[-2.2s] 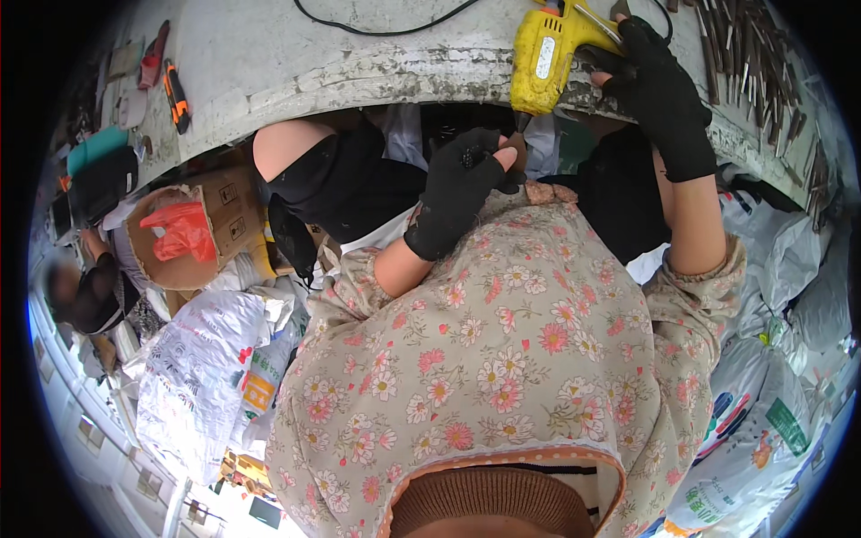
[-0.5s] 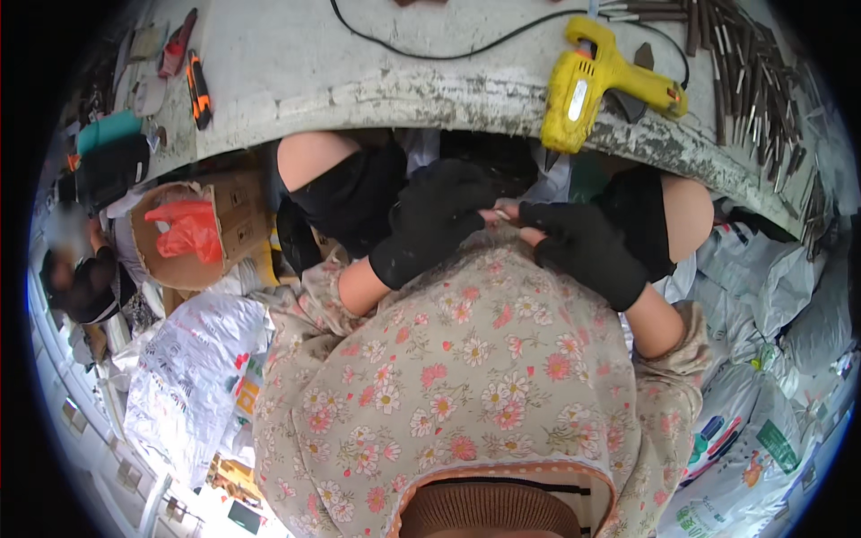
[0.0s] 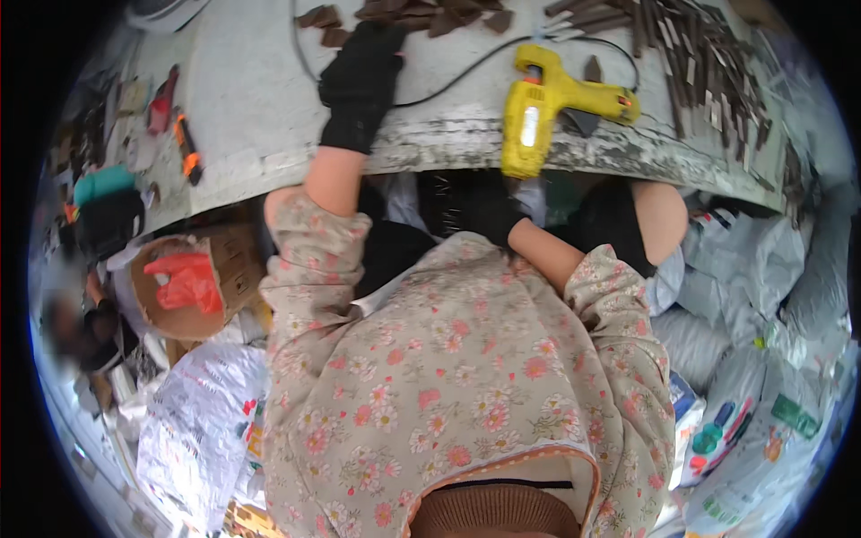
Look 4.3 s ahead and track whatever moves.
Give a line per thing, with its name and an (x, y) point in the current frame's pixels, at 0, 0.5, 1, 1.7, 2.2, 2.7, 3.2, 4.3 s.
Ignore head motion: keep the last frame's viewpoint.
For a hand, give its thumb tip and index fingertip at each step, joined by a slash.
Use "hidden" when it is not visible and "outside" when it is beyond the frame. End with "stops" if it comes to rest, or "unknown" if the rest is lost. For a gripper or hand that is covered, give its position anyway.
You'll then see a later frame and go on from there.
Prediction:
brown brush handle with metal ferrule: hidden hidden (634, 86) (581, 99) (552, 155) (529, 253) (519, 258) hidden
brown sponge tip: hidden (418, 137) (497, 219) (503, 210) (468, 217) (471, 228) (479, 249) hidden
left hand: (397, 59)/(400, 35) (415, 149)/(414, 131) (490, 223)/(487, 208) (499, 212)/(499, 201) (457, 198)/(469, 209) (477, 210)/(474, 222) (482, 248)/(479, 248) (365, 64)/(362, 43)
right hand: (456, 207)/(441, 188) (661, 97)/(672, 87) (620, 111)/(626, 78) (595, 127)/(593, 80) (564, 191)/(562, 140) (556, 275)/(536, 244) (529, 273)/(518, 247) (587, 142)/(581, 123)

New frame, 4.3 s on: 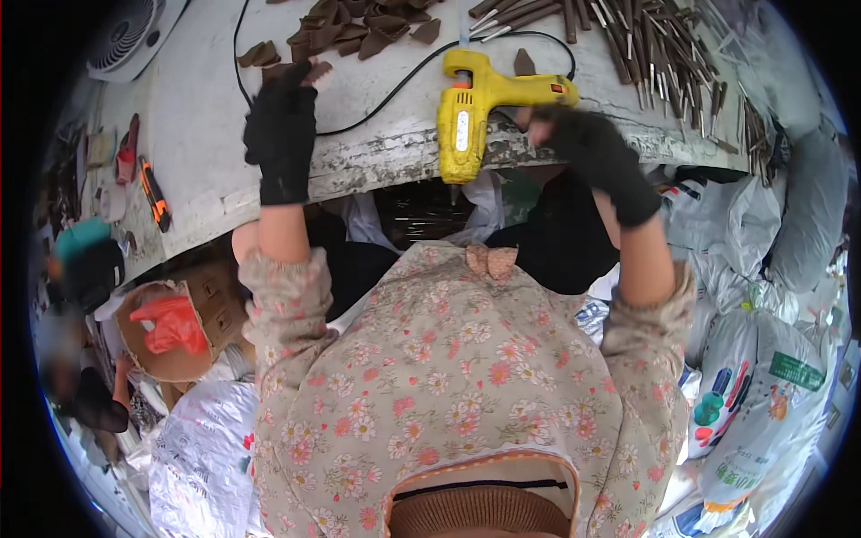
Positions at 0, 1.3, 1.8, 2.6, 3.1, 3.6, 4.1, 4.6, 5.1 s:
brown brush handle with metal ferrule: hidden (528, 83) (502, 121) (470, 255) (454, 264) hidden hidden hidden hidden
brown sponge tip: (316, 67) (460, 211) (433, 226) (429, 249) hidden hidden hidden hidden hidden
brown sponge tip: hidden hidden hidden hidden hidden hidden (328, 135) (454, 211) (461, 213)
left hand: (313, 85)/(308, 65) (456, 218)/(453, 209) (415, 199)/(435, 212) (414, 209)/(429, 225) (423, 259)/(418, 245) (338, 112)/(329, 89) (322, 134)/(323, 122) (451, 222)/(446, 205) (457, 220)/(456, 208)
right hand: (538, 134)/(531, 115) (533, 116)/(532, 67) (519, 154)/(514, 114) (515, 268)/(487, 248) (465, 273)/(446, 251) (415, 214)/(403, 189) (576, 28)/(583, 13) (575, 32)/(584, 3) (527, 119)/(527, 67)

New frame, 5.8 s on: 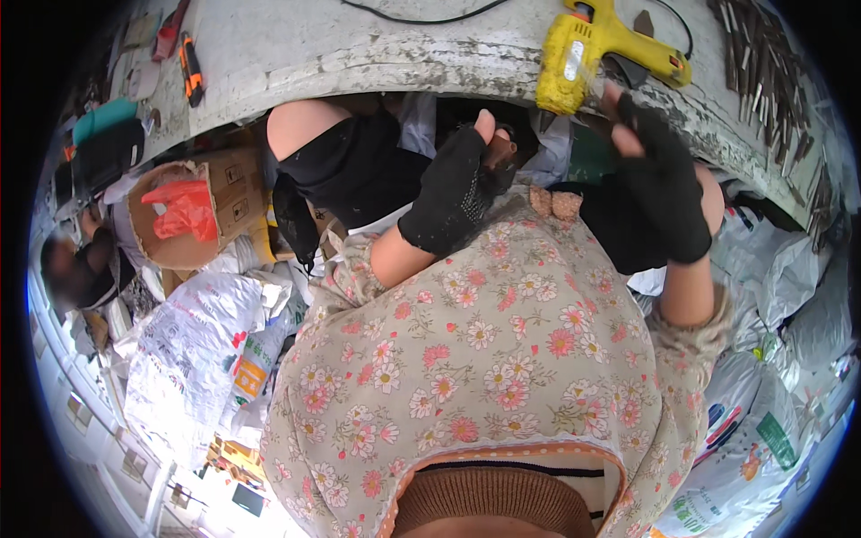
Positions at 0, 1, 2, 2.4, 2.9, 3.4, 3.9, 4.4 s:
brown brush handle with metal ferrule: (607, 106) (545, 186) hidden hidden hidden hidden hidden hidden
brown brush handle with metal ferrule: hidden hidden hidden hidden hidden (646, 37) (639, 53) (608, 99)
brown sponge tip: hidden hidden hidden hidden (507, 131) (528, 151) (535, 149) (513, 151)
left hand: (484, 120)/(499, 139) (496, 149)/(498, 160) outside outside (488, 128)/(491, 116) (519, 151)/(523, 145) (525, 148)/(531, 141) (495, 121)/(513, 139)
right hand: (616, 133)/(618, 89) (562, 214)/(547, 180) (504, 176)/(493, 152) (656, 47)/(644, 21) outside (637, 54)/(650, 18) (632, 79)/(639, 29) (614, 126)/(621, 81)

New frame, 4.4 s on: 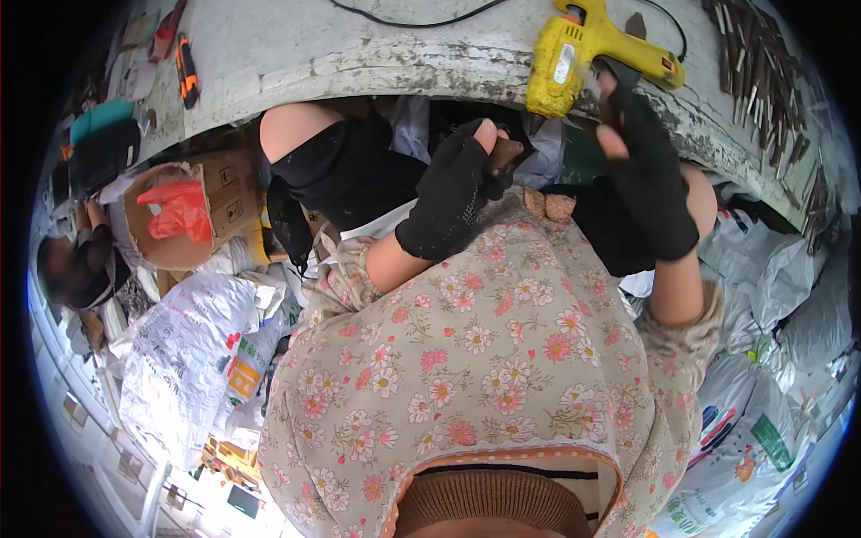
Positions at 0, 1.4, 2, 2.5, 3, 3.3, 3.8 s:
brown brush handle with metal ferrule: (601, 102) (525, 200) (486, 174) hidden hidden hidden hidden
brown sponge tip: (504, 153) (490, 178) hidden hidden hidden hidden hidden
brown sponge tip: hidden hidden hidden hidden (490, 150) (515, 161) (531, 152)
left hand: (487, 123)/(505, 141) (486, 137)/(491, 157) (434, 147)/(440, 136) outside (479, 150)/(485, 141) (507, 165)/(511, 155) (520, 151)/(523, 145)
right hand: (607, 129)/(615, 84) (550, 227)/(532, 192) (492, 188)/(482, 167) (491, 213)/(473, 189) outside (681, 15)/outside (620, 83)/(640, 32)

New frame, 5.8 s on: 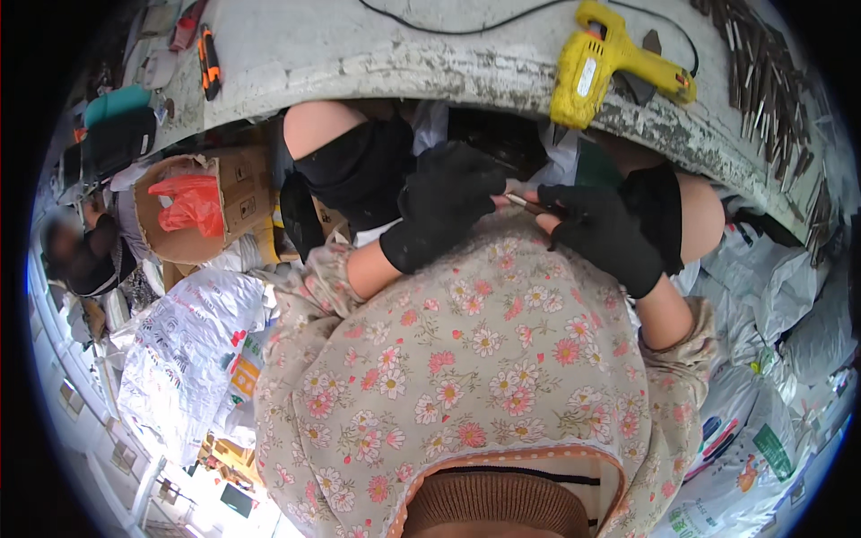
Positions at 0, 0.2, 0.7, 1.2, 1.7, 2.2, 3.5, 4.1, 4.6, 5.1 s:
brown brush handle with metal ferrule: hidden hidden hidden hidden hidden (649, 71) (576, 221) (538, 209) hidden hidden
brown sponge tip: hidden hidden hidden outside (526, 157) (549, 163) (535, 196) hidden hidden hidden
left hand: (499, 197)/(499, 183) (497, 170)/(502, 152) outside outside (515, 154)/(507, 133) (544, 165)/(541, 152) (536, 155)/(531, 169) (510, 202)/(502, 185) (476, 112)/(473, 92) (475, 12)/outside
right hand: (542, 223)/(534, 196) (503, 177)/(499, 156) (530, 190)/(522, 178) outside (681, 45)/(696, 25) (635, 98)/(652, 50) (601, 246)/(590, 210) (541, 222)/(538, 191) (482, 154)/(471, 127) (636, 63)/(632, 43)

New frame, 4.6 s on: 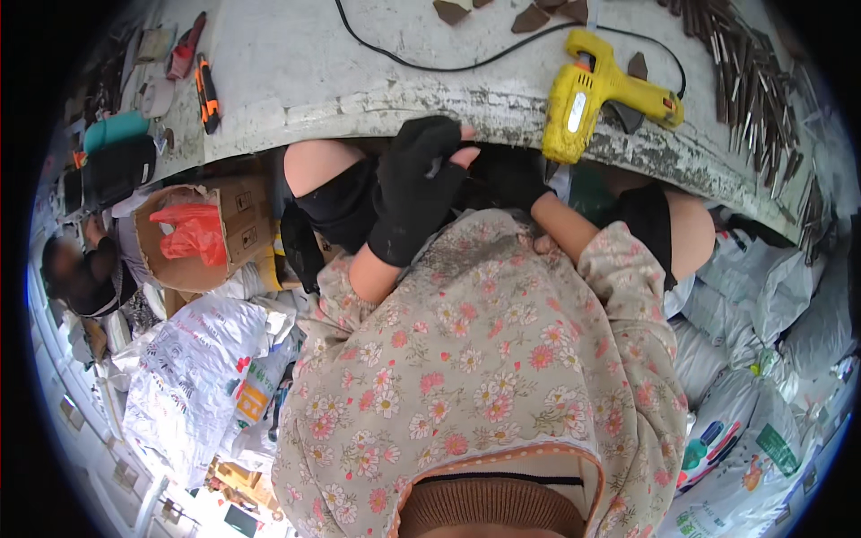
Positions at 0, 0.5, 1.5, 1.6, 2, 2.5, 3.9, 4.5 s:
brown brush handle with metal ferrule: hidden hidden (633, 86) (633, 88) (626, 97) (572, 237) (519, 212) hidden
brown sponge tip: hidden hidden (536, 192) (539, 193) (532, 197) (516, 199) hidden hidden
left hand: (466, 148)/(463, 129) (463, 43)/(464, 17) (534, 198)/(535, 186) (535, 195)/(534, 183) (525, 191)/(525, 190) (511, 169)/(517, 190) (480, 204)/(481, 194) (458, 6)/outside
right hand: (475, 180)/(463, 154) (622, 89)/(618, 67) (618, 120)/(637, 74) (624, 120)/(640, 72) (629, 125)/(638, 85) (594, 262)/(578, 228) (521, 226)/(515, 204) (597, 189)/(585, 178)

